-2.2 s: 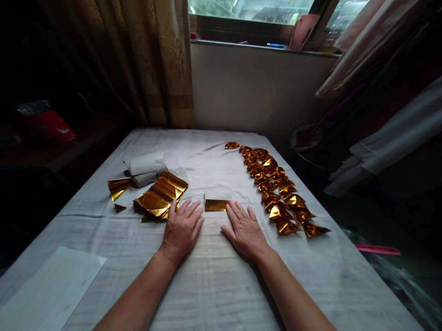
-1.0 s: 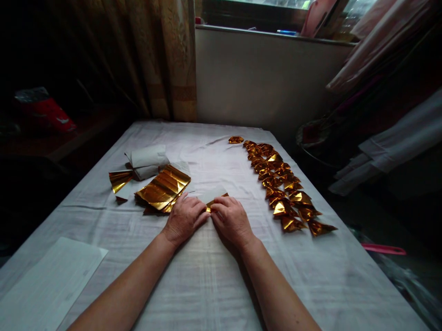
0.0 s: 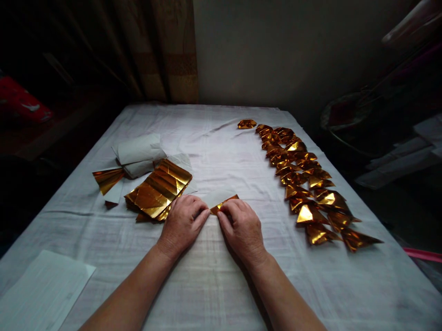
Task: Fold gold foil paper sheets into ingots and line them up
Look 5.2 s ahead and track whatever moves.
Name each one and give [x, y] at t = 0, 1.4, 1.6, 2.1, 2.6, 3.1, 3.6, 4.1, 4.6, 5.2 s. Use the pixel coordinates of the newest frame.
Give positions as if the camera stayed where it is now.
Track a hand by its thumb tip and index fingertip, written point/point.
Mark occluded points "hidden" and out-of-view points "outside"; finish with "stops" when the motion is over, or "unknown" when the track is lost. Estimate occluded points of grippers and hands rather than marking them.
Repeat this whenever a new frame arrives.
gold foil paper sheet: [215, 207] [215, 207] [215, 207] [216, 206] [218, 208] [221, 207] [225, 210] [226, 208] [221, 208] [219, 212]
left hand: [208, 209]/[206, 213] [207, 208]/[202, 212] [205, 208]/[203, 210] [206, 208]/[203, 210] [206, 209]/[203, 210] [207, 208]/[204, 210] [216, 219]/[219, 214] [217, 217]/[217, 210] [213, 214]/[215, 209] [216, 219]/[221, 217]
right hand: [221, 211]/[220, 213] [221, 211]/[216, 215] [222, 212]/[216, 216] [217, 217]/[207, 214] [228, 219]/[218, 222] [242, 208]/[232, 204] [244, 203]/[237, 195] [248, 210]/[233, 198] [233, 210]/[226, 208] [227, 218]/[226, 218]

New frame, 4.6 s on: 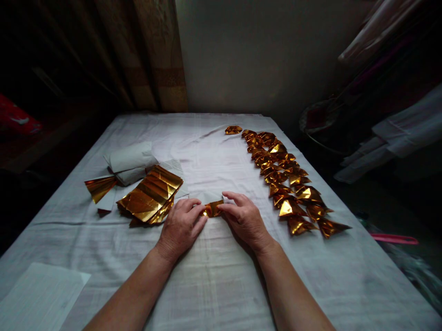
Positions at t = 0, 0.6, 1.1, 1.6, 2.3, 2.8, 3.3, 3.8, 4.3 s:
left hand: [205, 215]/[206, 210] [207, 219]/[212, 217] [208, 218]/[211, 216] [207, 219]/[210, 215] [208, 228]/[215, 218] [207, 229]/[214, 220] [207, 228]/[213, 223] [205, 226]/[211, 224] [197, 216]/[202, 198]
right hand: [222, 209]/[216, 208] [218, 217]/[217, 217] [217, 212]/[218, 216] [218, 212]/[219, 216] [219, 212]/[219, 215] [221, 212]/[217, 213] [225, 210]/[217, 213] [219, 212]/[215, 213] [210, 221]/[210, 217]

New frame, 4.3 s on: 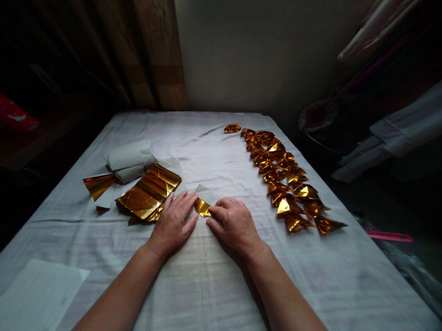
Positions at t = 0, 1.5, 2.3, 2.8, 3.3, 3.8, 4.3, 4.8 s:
gold foil paper sheet: [203, 208] [207, 209] [201, 210] [207, 208] [212, 207] [208, 208] [200, 209] [209, 209]
left hand: [195, 213]/[200, 196] [197, 209]/[196, 206] [197, 210]/[199, 209] [196, 210]/[198, 210] [208, 226]/[213, 207] [198, 232]/[203, 210] [197, 232]/[202, 212] [198, 222]/[200, 212]
right hand: [209, 219]/[209, 214] [218, 208]/[218, 212] [204, 216]/[201, 202] [210, 224]/[214, 202] [210, 223]/[214, 201] [211, 223]/[214, 201] [204, 229]/[201, 207] [221, 221]/[220, 207]

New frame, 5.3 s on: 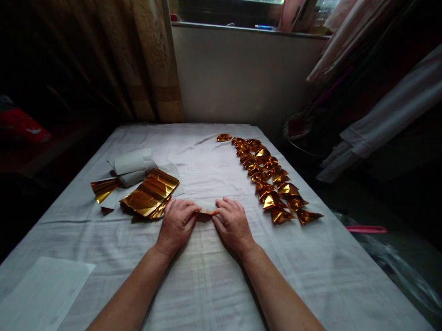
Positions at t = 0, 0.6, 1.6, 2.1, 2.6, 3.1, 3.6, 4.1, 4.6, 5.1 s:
left hand: [195, 212]/[201, 209] [206, 218]/[209, 214] [198, 217]/[202, 217] [198, 221]/[199, 222] [201, 223]/[199, 224] [200, 223]/[199, 224] [199, 223]/[200, 223] [196, 219]/[205, 215] [192, 213]/[194, 216] [203, 220]/[196, 219]
right hand: [215, 216]/[212, 215] [216, 215]/[211, 213] [207, 223]/[205, 224] [205, 217]/[205, 219] [205, 217]/[206, 219] [210, 213]/[207, 215] [221, 207]/[216, 197] [215, 202]/[210, 192] [221, 223]/[212, 217] [214, 219]/[212, 220]

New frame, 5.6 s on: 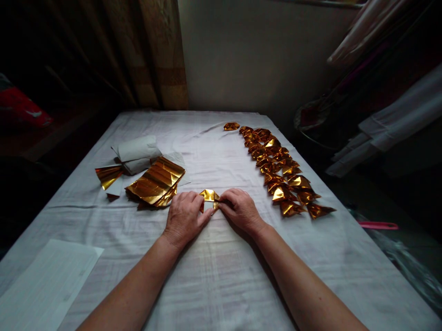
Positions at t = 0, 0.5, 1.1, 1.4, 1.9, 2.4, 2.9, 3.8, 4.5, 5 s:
gold foil paper sheet: [209, 200] [209, 201] [207, 202] [208, 202] [208, 200] [208, 195] [209, 195] [208, 195] [209, 196] [213, 215]
left hand: [212, 209]/[202, 208] [212, 210]/[203, 208] [198, 213]/[202, 208] [202, 210]/[202, 206] [204, 206]/[202, 206] [196, 197]/[196, 197] [198, 197]/[202, 192] [198, 202]/[205, 194] [202, 215]/[207, 199] [203, 238]/[209, 220]
right hand: [219, 203]/[219, 204] [218, 204]/[219, 203] [215, 214]/[212, 205] [211, 218]/[210, 204] [214, 211]/[211, 204] [219, 197]/[218, 202] [221, 196]/[219, 194] [214, 212]/[215, 193] [213, 213]/[214, 194] [216, 227]/[215, 210]

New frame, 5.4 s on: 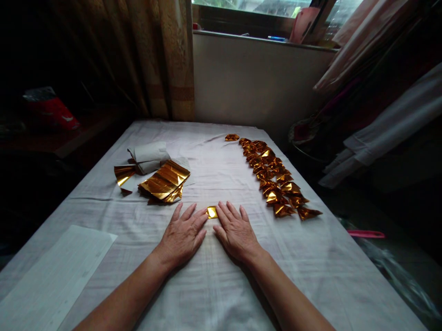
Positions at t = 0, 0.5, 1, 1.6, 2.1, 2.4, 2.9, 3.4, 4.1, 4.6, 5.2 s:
gold foil paper sheet: [212, 212] [214, 212] [212, 214] [215, 212] [212, 190] [211, 183] [211, 184] stops
left hand: [205, 229]/[211, 216] [212, 222]/[214, 210] [205, 219]/[206, 215] [206, 210]/[202, 215] [203, 188]/[199, 196] [202, 183]/[199, 191] stops
right hand: [213, 225]/[213, 208] [216, 224]/[216, 207] [217, 224]/[217, 208] [225, 213]/[220, 210] [219, 188]/[216, 195] [219, 181]/[215, 183] [221, 179]/[217, 183] [220, 179]/[216, 184] [219, 182]/[215, 186] stops

